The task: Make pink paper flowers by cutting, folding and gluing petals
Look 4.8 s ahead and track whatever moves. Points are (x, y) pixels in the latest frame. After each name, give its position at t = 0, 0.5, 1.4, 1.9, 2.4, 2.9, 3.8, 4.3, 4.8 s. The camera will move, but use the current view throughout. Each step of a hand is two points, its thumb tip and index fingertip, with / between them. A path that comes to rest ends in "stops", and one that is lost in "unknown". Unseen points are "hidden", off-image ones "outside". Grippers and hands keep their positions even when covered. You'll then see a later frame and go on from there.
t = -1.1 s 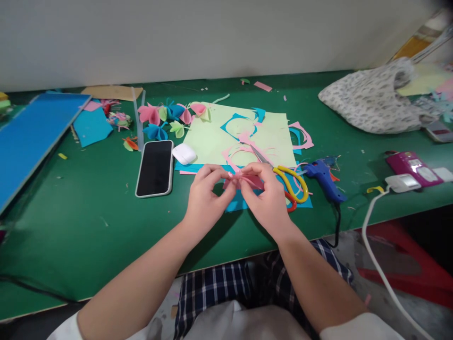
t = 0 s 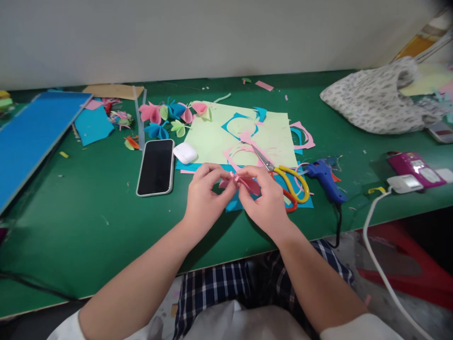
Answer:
pink paper flower: (239, 180) (239, 173) (239, 172) (239, 173) (239, 170) (234, 172) stops
left hand: (233, 181)/(232, 181) (228, 176)/(230, 174) (231, 178)/(233, 175) (236, 181)/(234, 177) (239, 182)/(238, 173) (226, 176)/(227, 171) (232, 179)/(234, 175) (233, 180)/(234, 176) (230, 176)/(230, 174)
right hand: (243, 184)/(237, 175) (255, 177)/(253, 168) (247, 176)/(251, 175) (248, 175)/(249, 175) (245, 180)/(246, 181) (253, 180)/(255, 177) (244, 181)/(245, 188) (241, 184)/(243, 189) (251, 177)/(249, 177)

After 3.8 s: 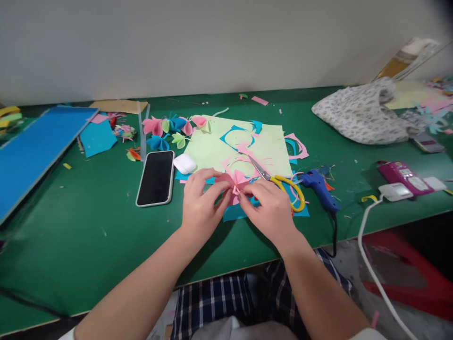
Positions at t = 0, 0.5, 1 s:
right hand: (241, 191)/(242, 198) (238, 194)/(240, 199) (248, 187)/(246, 187)

